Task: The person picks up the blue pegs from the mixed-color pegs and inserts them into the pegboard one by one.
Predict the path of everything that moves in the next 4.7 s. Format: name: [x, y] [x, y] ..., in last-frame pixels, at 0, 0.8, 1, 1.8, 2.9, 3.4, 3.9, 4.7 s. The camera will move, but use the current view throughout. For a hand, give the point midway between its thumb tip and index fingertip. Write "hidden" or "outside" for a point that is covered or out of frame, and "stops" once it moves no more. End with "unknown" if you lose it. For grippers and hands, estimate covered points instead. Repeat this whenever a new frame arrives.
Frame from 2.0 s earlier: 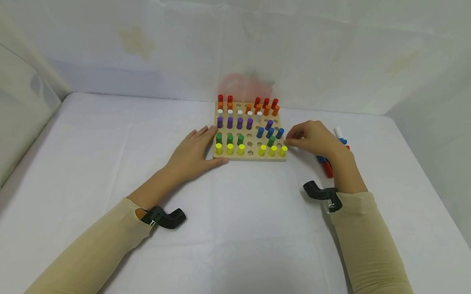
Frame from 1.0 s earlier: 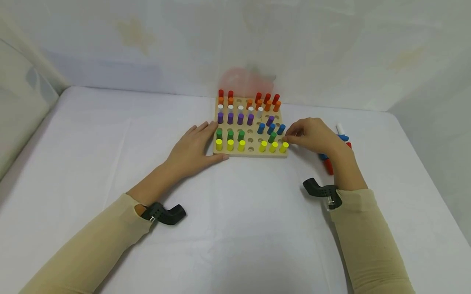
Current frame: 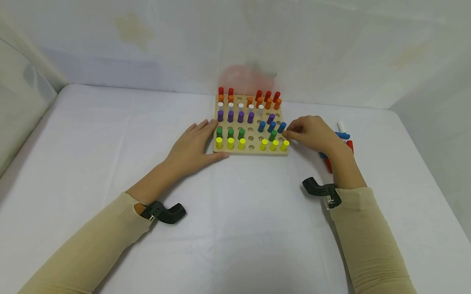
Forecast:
blue peg: [322, 155] [322, 155] [322, 155] [322, 155] [322, 155] [322, 155] [322, 155] [314, 148]
right hand: [280, 134] [280, 134] [280, 134] [280, 133] [278, 132] [284, 130] [309, 132] [305, 145]

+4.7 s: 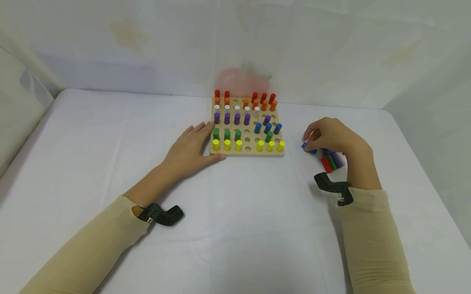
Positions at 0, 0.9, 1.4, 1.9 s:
blue peg: [308, 148] [294, 139] [292, 125] [284, 114]
right hand: [301, 146] [288, 141] [286, 127] [276, 113]

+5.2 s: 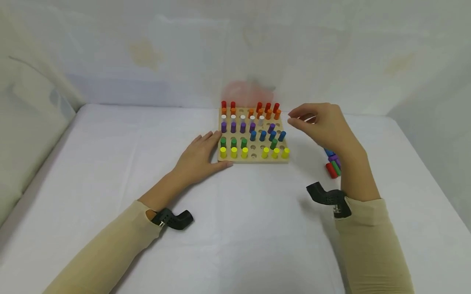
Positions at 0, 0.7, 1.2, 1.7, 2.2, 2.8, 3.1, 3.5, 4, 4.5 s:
blue peg: hidden [328, 149] [328, 149] [327, 148] [326, 148] [314, 148] [312, 147] [309, 146] stops
right hand: [284, 120] [320, 141] [322, 149] [317, 151] [322, 149] [312, 150] [309, 150] [305, 148] stops

